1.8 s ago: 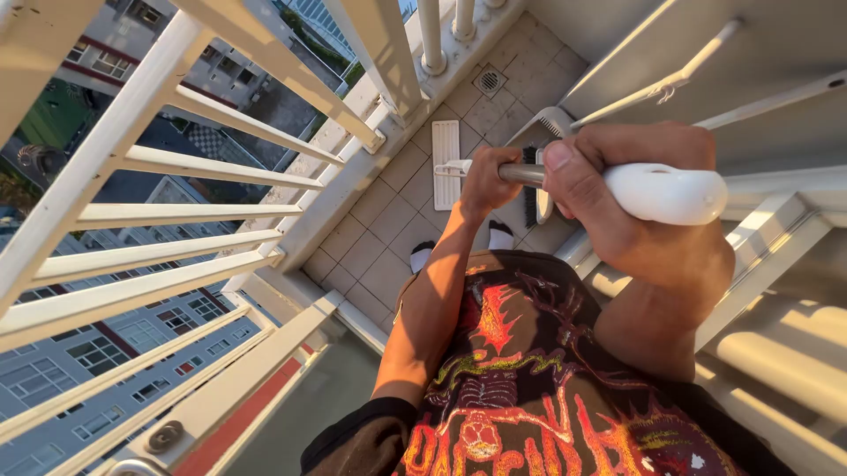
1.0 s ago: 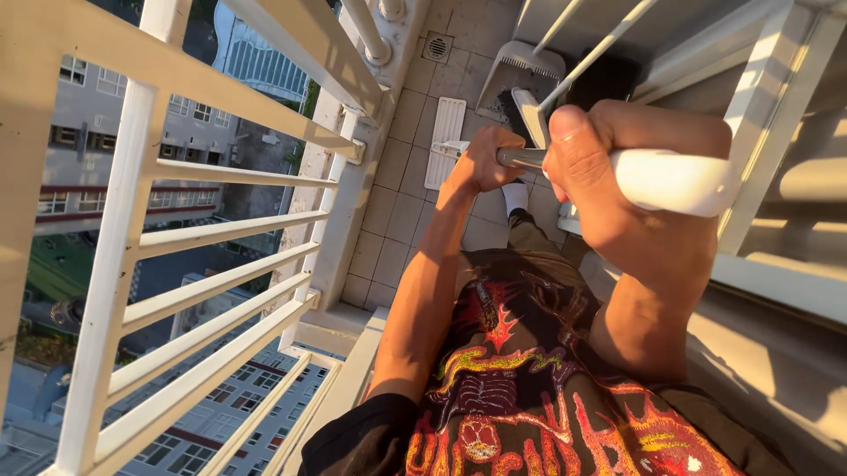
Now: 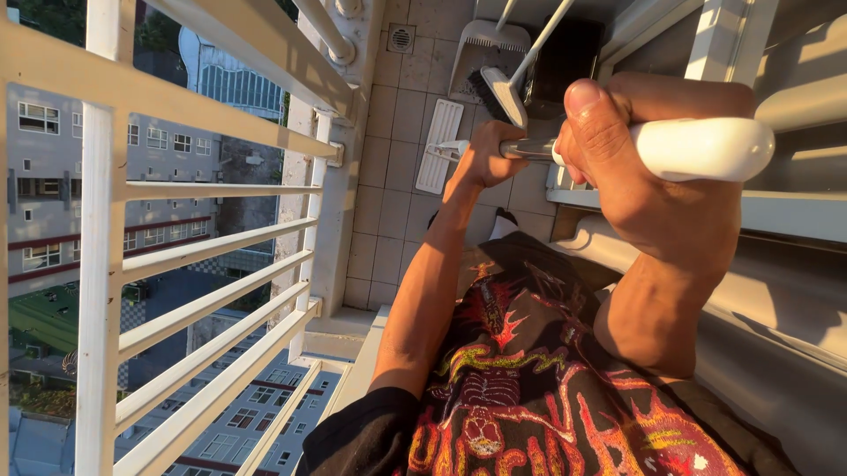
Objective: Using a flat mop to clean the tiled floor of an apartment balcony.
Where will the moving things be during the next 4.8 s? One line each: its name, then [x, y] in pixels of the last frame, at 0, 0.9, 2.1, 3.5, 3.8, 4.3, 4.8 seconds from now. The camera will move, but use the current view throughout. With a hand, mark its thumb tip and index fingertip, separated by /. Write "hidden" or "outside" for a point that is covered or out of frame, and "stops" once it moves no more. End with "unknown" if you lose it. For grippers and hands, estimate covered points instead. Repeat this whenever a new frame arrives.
white flat mop with metal pole: [525, 149] [592, 146] [521, 133] [463, 156] [475, 159] [521, 166] [565, 178]
left hand: [531, 157]/[516, 154] [579, 157]/[572, 135] [534, 138]/[520, 124] [467, 153]/[452, 157] [475, 158]/[461, 159] [508, 160]/[491, 163] [548, 168]/[523, 169]
right hand: [581, 85]/[588, 161] [705, 80]/[708, 153] [554, 84]/[596, 130] [483, 148]/[499, 182] [507, 143]/[524, 200] [595, 141]/[602, 208] [672, 154]/[672, 221]

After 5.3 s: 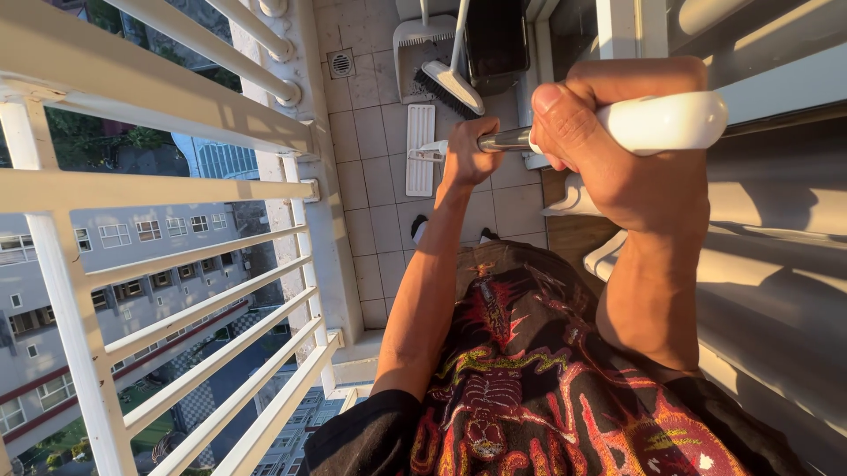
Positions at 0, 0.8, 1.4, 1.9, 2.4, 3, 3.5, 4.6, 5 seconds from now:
white flat mop with metal pole: [504, 140] [496, 163] [487, 170] [453, 159] [421, 142] [339, 94] [360, 132] [355, 140] [378, 125]
left hand: [505, 134]/[481, 141] [499, 125]/[484, 156] [493, 154]/[481, 154] [463, 175]/[454, 179] [443, 190]/[435, 195] [425, 145]/[418, 157] [410, 110]/[402, 131] [404, 125]/[394, 143] [407, 114]/[411, 125]
right hand: [541, 87]/[568, 148] [525, 119]/[554, 190] [449, 236]/[499, 228] [390, 212]/[464, 221] [342, 161]/[416, 199] [222, 116]/[256, 136] [189, 118]/[247, 116] [228, 55]/[259, 88] [278, 67]/[309, 94]

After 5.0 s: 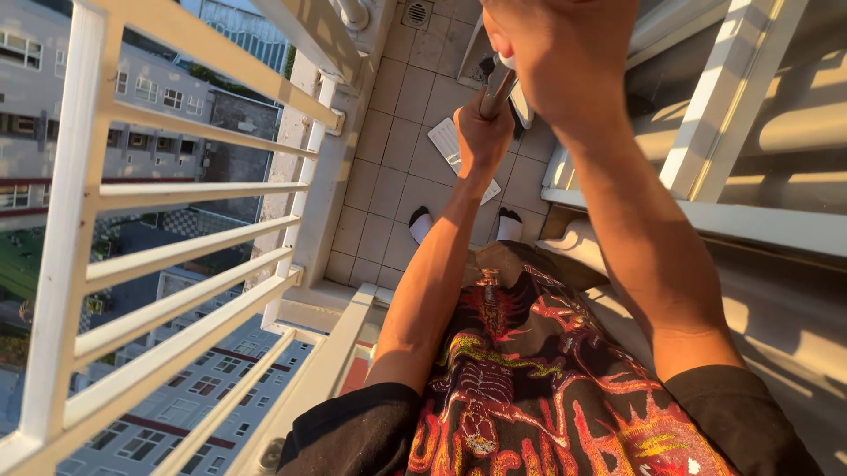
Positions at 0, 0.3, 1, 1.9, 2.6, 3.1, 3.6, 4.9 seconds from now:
white flat mop with metal pole: [495, 93] [533, 117] [576, 133] [587, 148] [508, 193] [481, 202] [484, 184] [485, 70]
left hand: [501, 95]/[499, 107] [521, 113]/[519, 106] [547, 108]/[547, 125] [564, 135]/[558, 136] [512, 160]/[512, 159] [491, 167]/[492, 161] [491, 152]/[479, 166] [487, 69]/[476, 75]
right hand: outside/[507, 29] [569, 101]/[585, 90] [652, 73]/[660, 101] [717, 62]/[759, 49] [597, 285]/[608, 221] [466, 221]/[509, 234] [496, 176]/[527, 186] [588, 51]/[579, 19]

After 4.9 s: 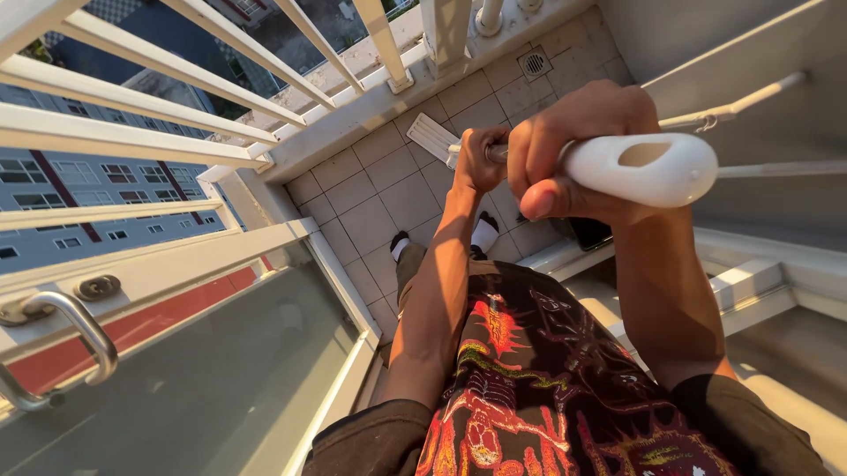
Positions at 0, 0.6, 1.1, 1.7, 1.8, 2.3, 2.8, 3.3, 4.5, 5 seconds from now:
white flat mop with metal pole: [498, 153] [491, 163] [475, 143] [407, 129] [403, 121] [410, 95] [456, 90] [489, 104] [549, 24] outside
left hand: [517, 152]/[507, 149] [508, 160]/[487, 164] [495, 152]/[475, 151] [441, 94]/[443, 110] [433, 85]/[440, 109] [464, 132]/[453, 126] [451, 113]/[460, 115] [500, 122]/[481, 142] [552, 66]/[538, 73] [580, 50]/[569, 56]
right hand: [521, 216]/[549, 187] [493, 173]/[514, 202] [451, 142]/[468, 182] outside/[354, 70] outside/[339, 53] outside/[385, 45] [322, 3]/[379, 55] [399, 23]/[470, 42] outside outside

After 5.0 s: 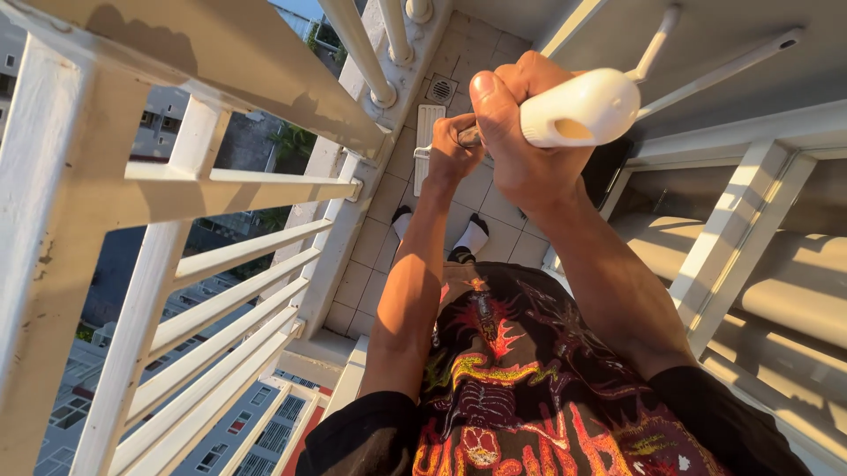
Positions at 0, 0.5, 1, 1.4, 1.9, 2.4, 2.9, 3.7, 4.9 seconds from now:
white flat mop with metal pole: [470, 136] [463, 155] [411, 91] [406, 81] [418, 36] [443, 4] outside [428, 21] outside
left hand: [491, 130]/[486, 138] [444, 109]/[457, 115] [448, 101]/[432, 110] [438, 81]/[415, 91] [457, 31]/[444, 42] [477, 9]/[452, 31] outside [448, 42]/[429, 66] outside
right hand: [484, 79]/[513, 130] [405, 94]/[413, 121] [361, 79]/[384, 119] [344, 82]/[363, 115] [361, 38]/[389, 71] outside outside outside outside

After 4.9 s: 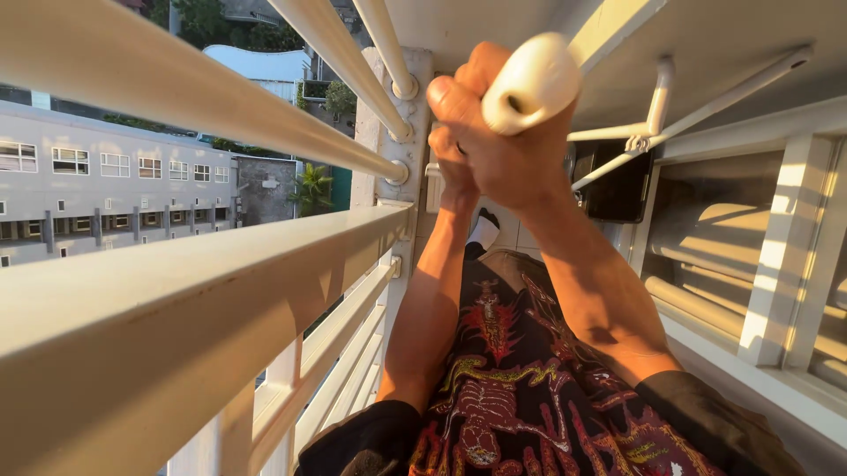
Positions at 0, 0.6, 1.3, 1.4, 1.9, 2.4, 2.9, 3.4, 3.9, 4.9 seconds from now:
white flat mop with metal pole: [500, 112] [497, 41] [498, 81] [499, 84] [502, 122] [509, 163] [533, 181] [556, 194] [591, 153] [607, 89]
left hand: [485, 126]/[482, 125] [484, 34]/[499, 38] [519, 67]/[506, 80] [525, 73]/[506, 85] [527, 110]/[504, 119] [519, 146]/[513, 154] [537, 187]/[524, 185] [539, 182]/[523, 187] [564, 151]/[548, 154] [570, 67]/[567, 82]
right hand: [440, 87]/[477, 124] outside/[490, 39] outside/[533, 21] outside/[529, 18] [478, 53]/[533, 82] [486, 118]/[530, 143] [463, 213]/[503, 231] [501, 213]/[526, 254] [550, 145]/[563, 179] [588, 32]/[602, 88]

